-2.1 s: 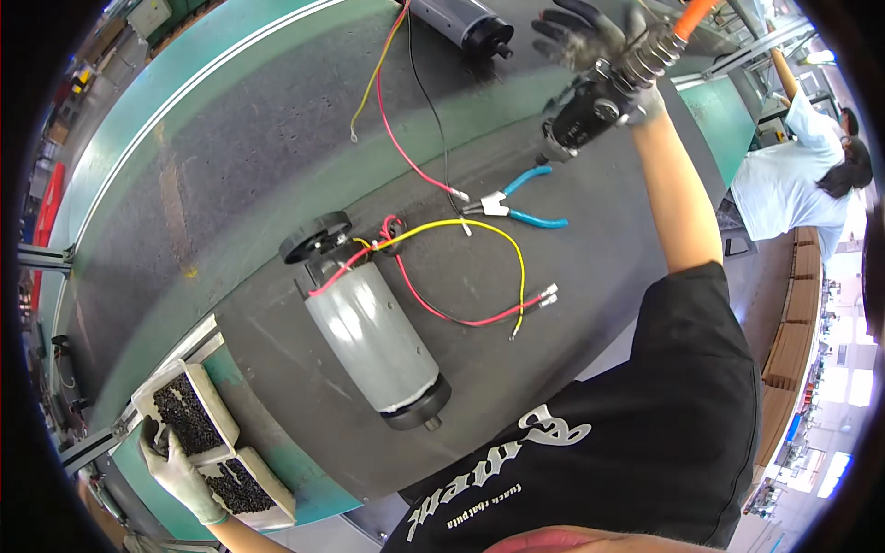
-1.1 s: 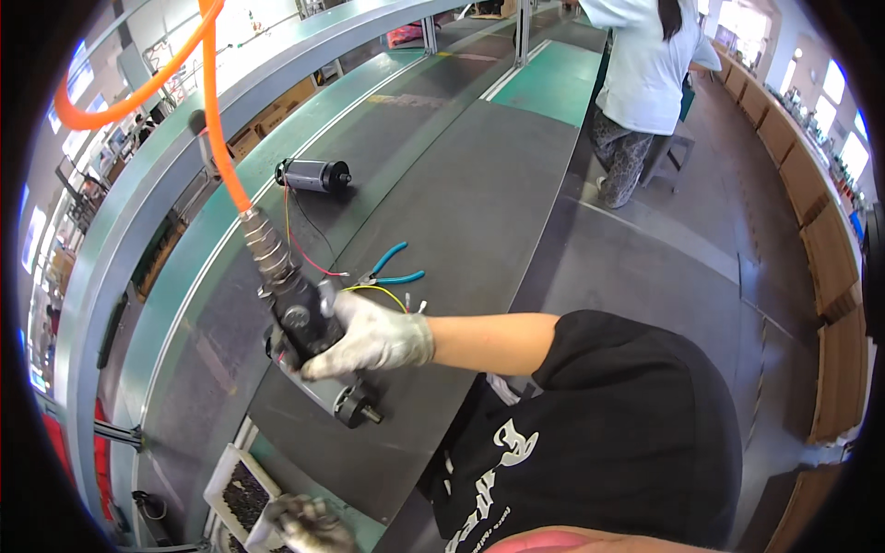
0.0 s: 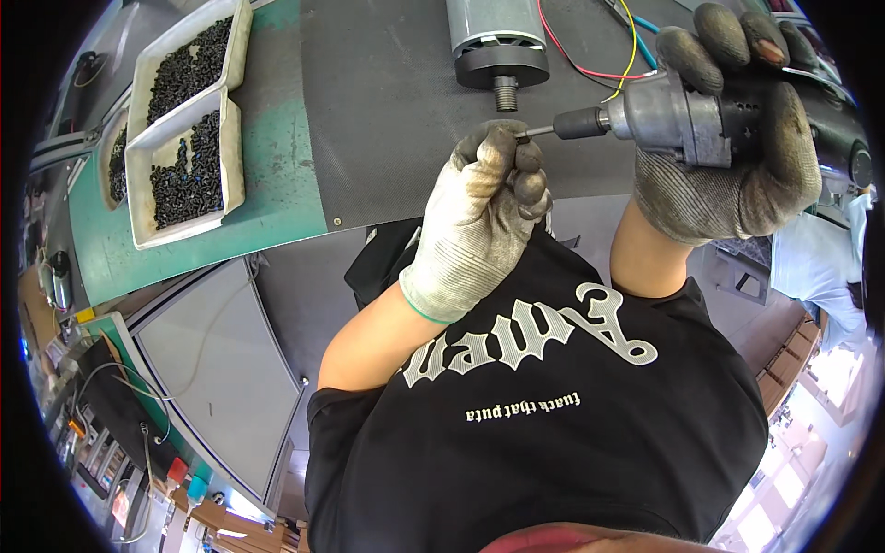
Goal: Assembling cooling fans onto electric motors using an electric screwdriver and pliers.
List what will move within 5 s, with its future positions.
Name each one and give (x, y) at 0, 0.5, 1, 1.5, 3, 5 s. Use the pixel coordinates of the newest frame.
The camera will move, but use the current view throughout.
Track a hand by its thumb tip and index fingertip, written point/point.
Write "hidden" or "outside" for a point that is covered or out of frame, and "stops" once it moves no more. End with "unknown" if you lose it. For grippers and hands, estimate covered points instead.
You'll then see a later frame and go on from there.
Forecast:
black and silver power screwdriver with orange hose: (726, 122) (698, 103) (658, 55) (668, 70) (710, 52) (695, 62)
grey electric motor with black fan and wires: (495, 17) (495, 17) (482, 17) (489, 21) (496, 22) (366, 3)
left hand: (485, 136)/(517, 125) (500, 101)/(532, 137) (471, 99)/(512, 104) (484, 97)/(521, 104) (530, 103)/(536, 126) (270, 115)/(271, 122)
right hand: (784, 110)/(790, 35) (738, 67)/(717, 1) outside (737, 35)/outside (732, 21)/outside (688, 23)/(686, 2)

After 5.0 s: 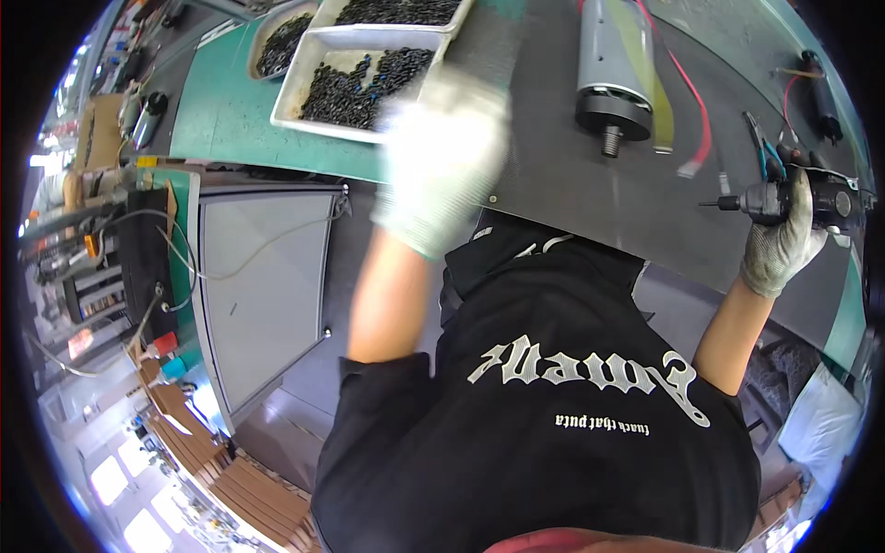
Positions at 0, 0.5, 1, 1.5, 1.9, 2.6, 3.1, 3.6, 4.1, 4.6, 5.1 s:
black and silver power screwdriver with orange hose: (795, 202) (785, 195) (823, 203) (791, 187) (705, 110) (728, 90) (826, 164) (828, 114) stops
grey electric motor with black fan and wires: (615, 58) (615, 58) (615, 58) (615, 58) (592, 69) (593, 58) (590, 30) (590, 30) (588, 33) (579, 34) (579, 34)
blue-handled circlip pliers: (762, 145) (762, 145) (762, 145) (762, 145) (762, 145) (762, 145) (762, 145) (762, 145) (762, 145) (762, 145) (745, 124)
left hand: (473, 90)/(467, 96) (325, 54)/(310, 50) (577, 159)/(601, 155) (598, 150)/(616, 187) (566, 111)/(597, 135) (593, 123)/(614, 151) (335, 90)/(333, 77) outside outside (273, 36)/(266, 36) (280, 24)/(272, 23)
right hand: (800, 170)/(804, 151) (800, 165)/(802, 147) (838, 178)/(834, 127) (812, 119)/(810, 78) (716, 42)/(749, 16) (665, 29)/(670, 8) (842, 154)/(846, 143) (679, 36)/(695, 33) (573, 3)/outside (703, 54)/(724, 41) (754, 121)/(772, 115)

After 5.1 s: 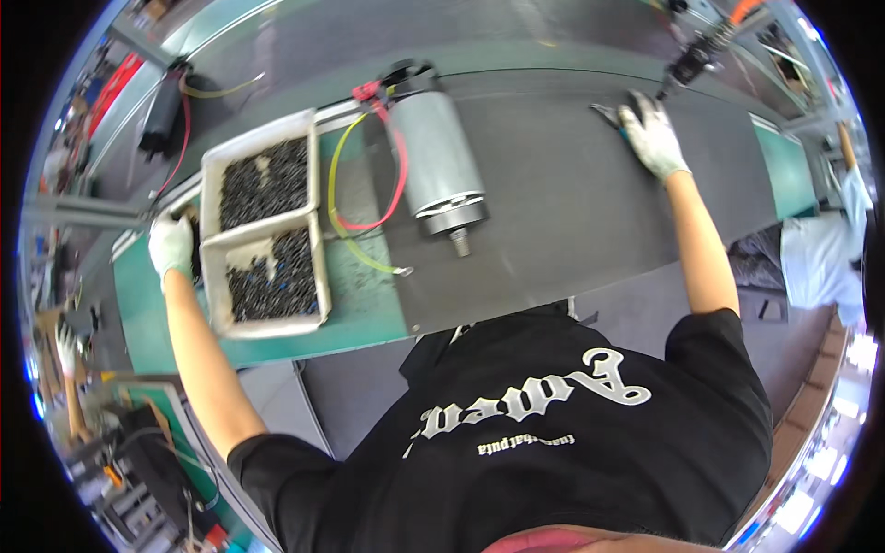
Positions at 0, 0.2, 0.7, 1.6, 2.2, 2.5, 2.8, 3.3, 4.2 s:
grey electric motor with black fan and wires: (433, 149) (433, 149) (433, 149) (433, 149) (433, 149) (433, 149) (433, 149) (466, 171) (515, 208)
blue-handled circlip pliers: (618, 120) (614, 122) (622, 121) (549, 184) (543, 253) (536, 243) (540, 80) (561, 72) (620, 127)
small black circlip: hidden hidden hidden hidden (427, 260) (426, 254) hidden hidden (505, 154)
left hand: (182, 215)/(174, 214) (182, 215)/(174, 217) (168, 217)/(169, 222) (339, 248)/(319, 129) (398, 245)/(340, 141) (404, 248)/(354, 149) (357, 64)/(351, 54) (411, 45)/(400, 56) (577, 306)/(557, 157)
right hand: (625, 113)/(640, 93) (622, 136)/(632, 108) (629, 139)/(638, 116) (578, 217)/(562, 116) (592, 258)/(546, 151) (582, 244)/(541, 162) (517, 101)/(511, 78) (542, 106)/(514, 89) (754, 189)/(736, 132)

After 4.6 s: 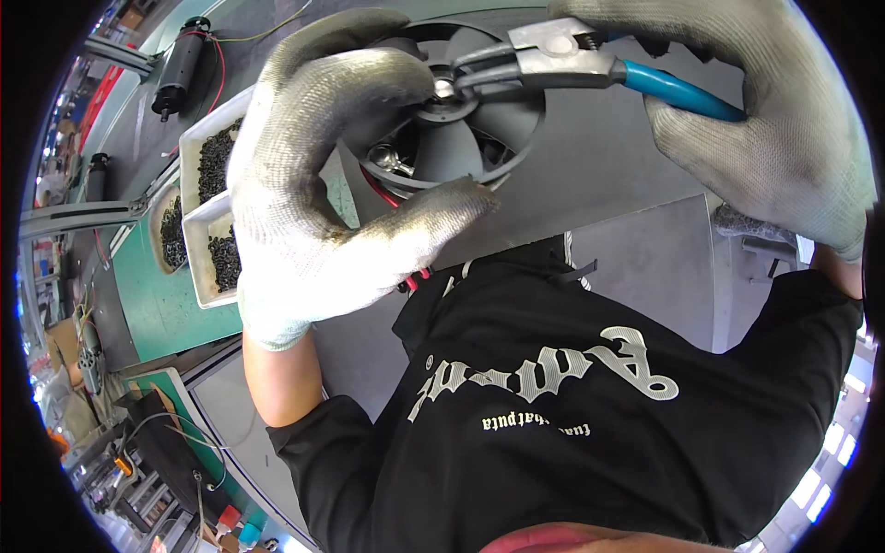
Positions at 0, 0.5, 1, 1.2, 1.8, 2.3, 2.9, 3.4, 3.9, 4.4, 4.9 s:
grey electric motor with black fan and wires: (442, 124) (447, 148) (457, 85) (480, 20) outside outside stops
blue-handled circlip pliers: (574, 55) (594, 15) (562, 49) stops
grey electric motor with black fan and wires: (180, 68) (180, 68) (180, 68) (180, 68) (180, 68) (180, 68) (180, 68) (180, 68) (180, 68) (180, 68) (234, 31)
small black circlip: (445, 90) (424, 130) hidden hidden hidden hidden hidden hidden hidden hidden hidden
left hand: (462, 223)/(415, 79) (465, 242)/(389, 99) (458, 101)/(406, 10) (415, 303)/(394, 226) (200, 370)/(204, 355) (184, 297)/(173, 297) (184, 301)/(169, 306) (199, 314)/(180, 315) (222, 298)/(201, 298) (228, 308)/(202, 303) (227, 239)/(201, 235)
right hand: (538, 77)/outside (577, 14)/outside (436, 183)/(449, 117) (485, 21)/(472, 30) outside (421, 113)/(415, 71) (437, 105)/(431, 63) (452, 111)/(432, 68) (403, 137)/(429, 105) (239, 129)/(259, 120) (281, 105)/(283, 93)

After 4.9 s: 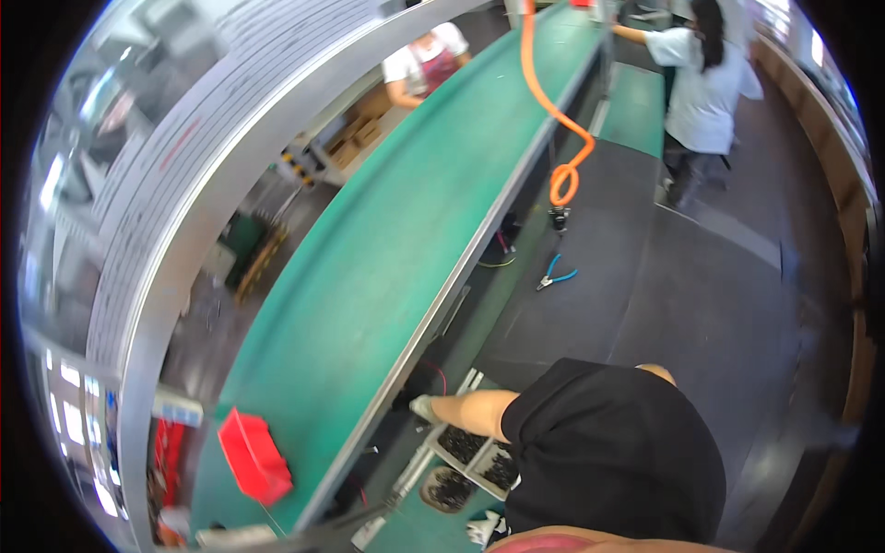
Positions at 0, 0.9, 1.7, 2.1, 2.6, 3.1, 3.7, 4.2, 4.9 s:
black and silver power screwdriver with orange hose: (559, 218) (559, 218) (559, 218) (559, 218) (485, 239) (511, 309) (541, 331) (549, 339) (576, 251)
grey electric motor with black fan and wires: (391, 400) (414, 368) (496, 372) (501, 341) stops
left hand: (466, 486)/(443, 500) (494, 529)/(476, 533) (459, 454)/(442, 454) (456, 461)/(445, 463) (458, 463)/(448, 465) (461, 457)/(445, 455) (444, 432)/(439, 440) (488, 426)/(492, 418) (487, 386)/(500, 376)
right hand: (425, 413)/(419, 407) (424, 369)/(430, 361) (534, 388)/(536, 379) (526, 307)/(529, 291) (492, 247)/(492, 235) (512, 294)/(511, 292) (549, 354)/(535, 338) (537, 359)/(529, 351) (552, 275)/(536, 258)

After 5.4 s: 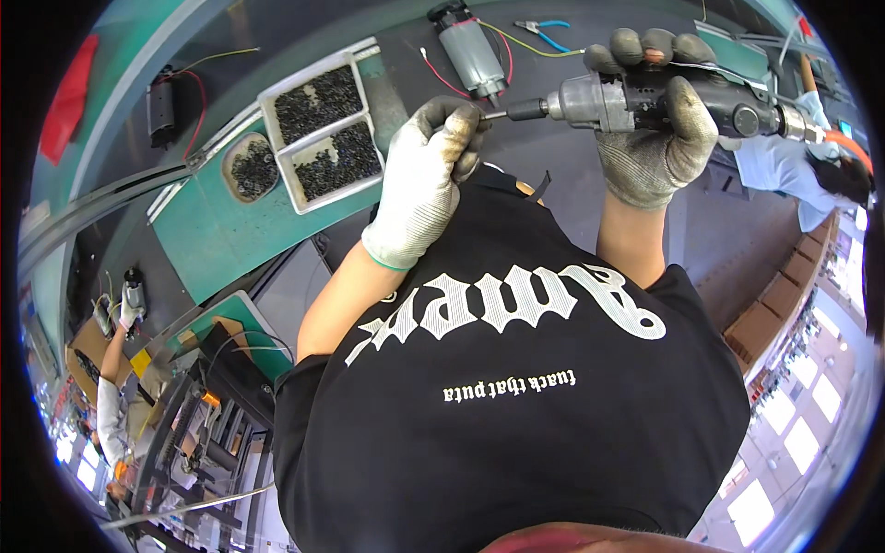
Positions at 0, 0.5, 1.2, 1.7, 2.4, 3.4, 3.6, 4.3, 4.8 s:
black and silver power screwdriver with orange hose: (650, 102) (580, 82) (569, 105) (551, 86) (533, 110) (556, 83) (562, 77) (562, 79) (566, 95)
grey electric motor with black fan and wires: (470, 53) (470, 53) (476, 78) (478, 74) (477, 70) (464, 56) stops
left hand: (459, 103)/(473, 119) (487, 127)/(512, 150) (468, 102)/(484, 97) (488, 99)/(486, 99) (486, 100)/(486, 95) (482, 98)/(497, 97) (443, 120)/(444, 126) (298, 156)/(288, 151) (445, 125)/(457, 114)
right hand: (690, 94)/(694, 46) (594, 79)/(586, 52) (599, 77)/(585, 42) (588, 48)/(575, 25) (545, 50)/(529, 32) (583, 37)/(575, 20) (581, 38)/(578, 22) (573, 45)/(576, 29) (605, 60)/(584, 38)

